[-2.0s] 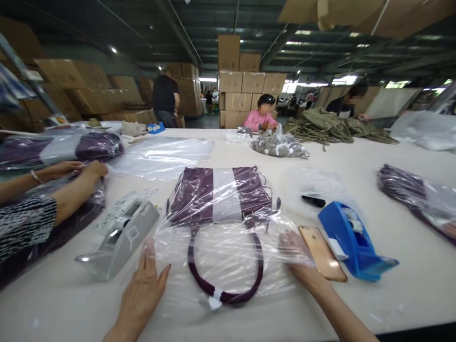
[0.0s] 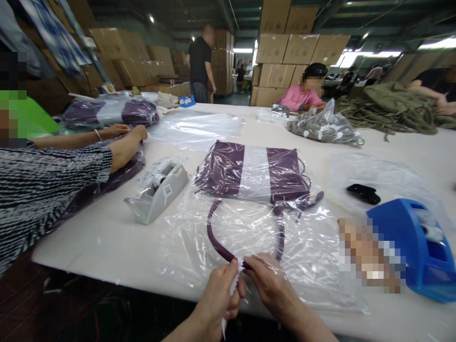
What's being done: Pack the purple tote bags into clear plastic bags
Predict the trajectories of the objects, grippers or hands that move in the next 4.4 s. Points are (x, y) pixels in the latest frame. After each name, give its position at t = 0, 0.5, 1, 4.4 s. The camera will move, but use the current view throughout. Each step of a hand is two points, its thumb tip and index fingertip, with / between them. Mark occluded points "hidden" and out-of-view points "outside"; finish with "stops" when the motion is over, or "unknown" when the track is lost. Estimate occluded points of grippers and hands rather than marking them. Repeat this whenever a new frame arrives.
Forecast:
clear plastic bag: (254, 220) (254, 220) (254, 220) (239, 227)
white plastic spatula tool: (229, 306) (221, 290) (219, 276) hidden
left hand: (236, 255)/(241, 288) (235, 285)/(235, 291) (234, 255)/(225, 273) (142, 267)/(155, 258)
right hand: (250, 270)/(241, 260) (232, 285)/(222, 278) (228, 275)/(230, 281) (238, 273)/(224, 261)

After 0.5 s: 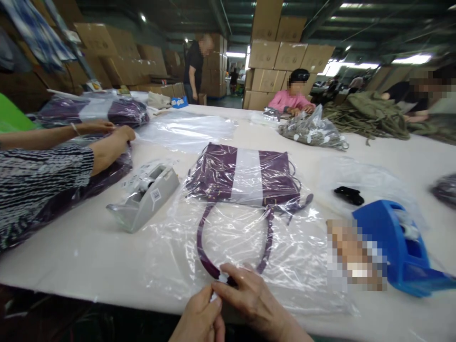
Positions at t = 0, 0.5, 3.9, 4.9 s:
clear plastic bag: (247, 223) (247, 223) (232, 232) (244, 219)
white plastic spatula tool: (213, 299) (209, 284) hidden hidden
left hand: (227, 293)/(228, 299) (227, 262)/(217, 281) (128, 277)/(143, 267) (149, 244)/(149, 251)
right hand: (224, 293)/(214, 286) (220, 282)/(222, 288) (230, 279)/(217, 267) (202, 262)/(195, 239)

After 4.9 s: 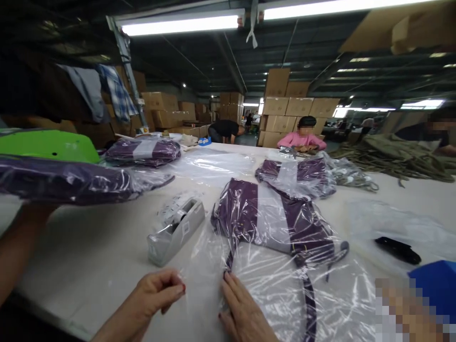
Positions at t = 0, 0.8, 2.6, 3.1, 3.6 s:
clear plastic bag: (274, 266) (280, 254) (279, 260) stops
left hand: (187, 285)/(182, 293) (260, 236)/(265, 236) (263, 250)/(275, 240) unknown
right hand: (225, 317)/(218, 284) (272, 239)/(271, 248) outside outside (347, 276)/(350, 283)

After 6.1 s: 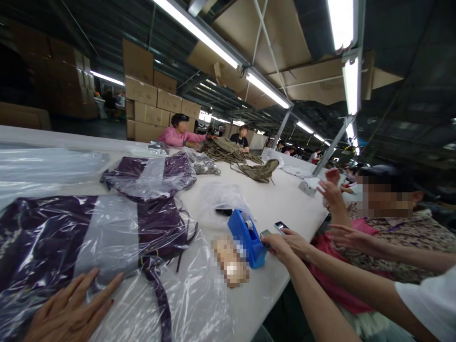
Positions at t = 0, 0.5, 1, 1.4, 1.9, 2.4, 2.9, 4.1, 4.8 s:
clear plastic bag: hidden hidden (123, 294) (110, 291) (116, 285) (117, 290) (117, 292) (120, 310) (118, 313)

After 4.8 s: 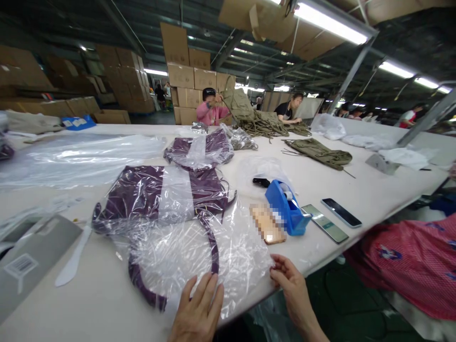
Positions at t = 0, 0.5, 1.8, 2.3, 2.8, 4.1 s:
left hand: (215, 309)/(222, 290) (211, 287)/(219, 288) unknown
right hand: (272, 268)/(272, 257) (271, 270)/(273, 258) (281, 271)/(288, 264) unknown

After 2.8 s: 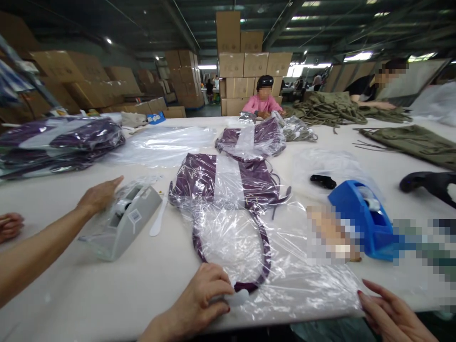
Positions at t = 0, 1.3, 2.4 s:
left hand: (229, 300)/(234, 300) (233, 264)/(237, 275) (237, 294)/(244, 287)
right hand: (359, 290)/(360, 280) (277, 274)/(264, 263) (263, 282)/(251, 279)

